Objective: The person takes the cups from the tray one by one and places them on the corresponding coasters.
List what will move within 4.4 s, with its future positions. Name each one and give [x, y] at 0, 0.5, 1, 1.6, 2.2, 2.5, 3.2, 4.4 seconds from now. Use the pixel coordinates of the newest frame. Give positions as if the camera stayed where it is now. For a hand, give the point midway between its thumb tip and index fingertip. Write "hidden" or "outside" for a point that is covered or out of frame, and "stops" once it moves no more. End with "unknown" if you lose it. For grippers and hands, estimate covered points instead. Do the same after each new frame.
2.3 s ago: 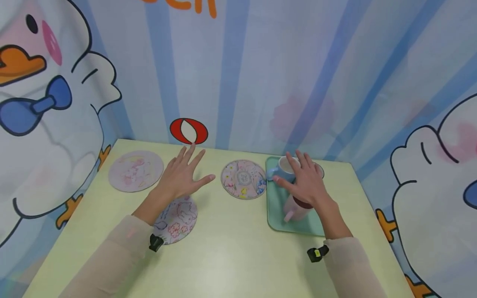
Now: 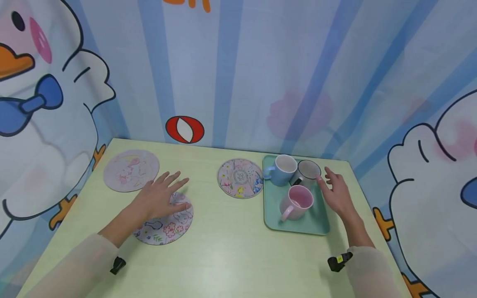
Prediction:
left hand: [192, 188] [189, 200] [183, 208] [178, 217] stops
right hand: [315, 170] [317, 175] [315, 177] [313, 181] [315, 186] stops

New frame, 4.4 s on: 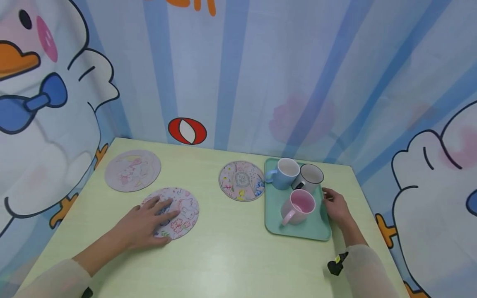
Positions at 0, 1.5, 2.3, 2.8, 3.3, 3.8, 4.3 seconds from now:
round coaster with bunny and flower doodles: [170, 214] [182, 190] [186, 183] [188, 180] stops
left hand: [180, 219] [192, 195] [196, 189] [197, 186] [197, 185] [198, 183] [198, 181]

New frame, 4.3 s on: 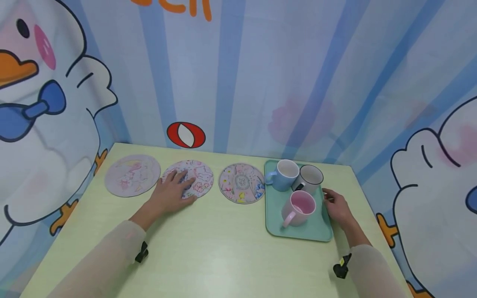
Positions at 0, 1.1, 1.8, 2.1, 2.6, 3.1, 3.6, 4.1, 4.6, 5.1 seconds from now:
left hand: [198, 184] [223, 184] [241, 187] [250, 181] [259, 174] [265, 173] [269, 175] [271, 182] [274, 185] [275, 184]

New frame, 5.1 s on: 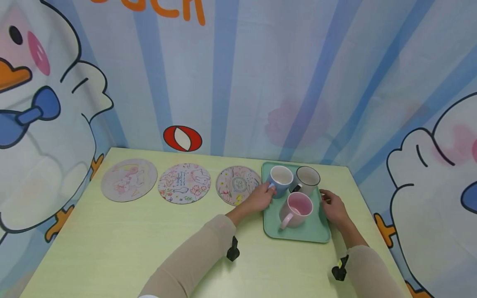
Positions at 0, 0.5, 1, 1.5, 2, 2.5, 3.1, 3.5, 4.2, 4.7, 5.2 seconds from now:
light blue mug: [280, 181] [280, 180] [277, 177] [269, 177] [265, 175] [255, 171] [246, 165] [235, 161] [219, 154] [201, 150] [189, 147]
left hand: [272, 186] [271, 183] [267, 180] [259, 180] [254, 178] [246, 175] [236, 170] [227, 167] [212, 161] [197, 158] [186, 155]

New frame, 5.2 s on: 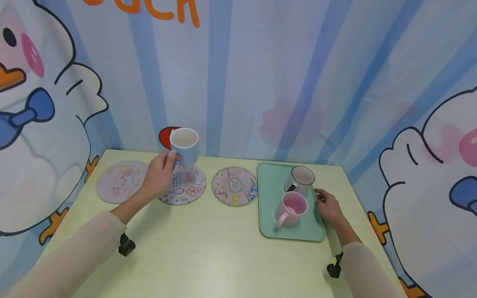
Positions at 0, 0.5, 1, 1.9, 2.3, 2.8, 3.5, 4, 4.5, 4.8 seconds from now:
light blue mug: [185, 147] [172, 145] [162, 146] [144, 151] [138, 154] [132, 159] [125, 167] [123, 169] stops
left hand: [181, 156] [170, 155] [160, 155] [145, 160] [139, 161] [132, 166] [125, 174] [123, 177] stops

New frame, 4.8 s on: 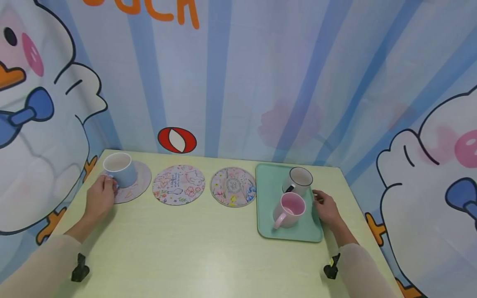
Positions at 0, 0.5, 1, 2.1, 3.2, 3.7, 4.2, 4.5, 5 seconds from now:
left hand: [121, 178] [116, 173] [123, 163] [178, 166] [237, 188] [254, 197] [267, 206] [271, 209] [276, 214]

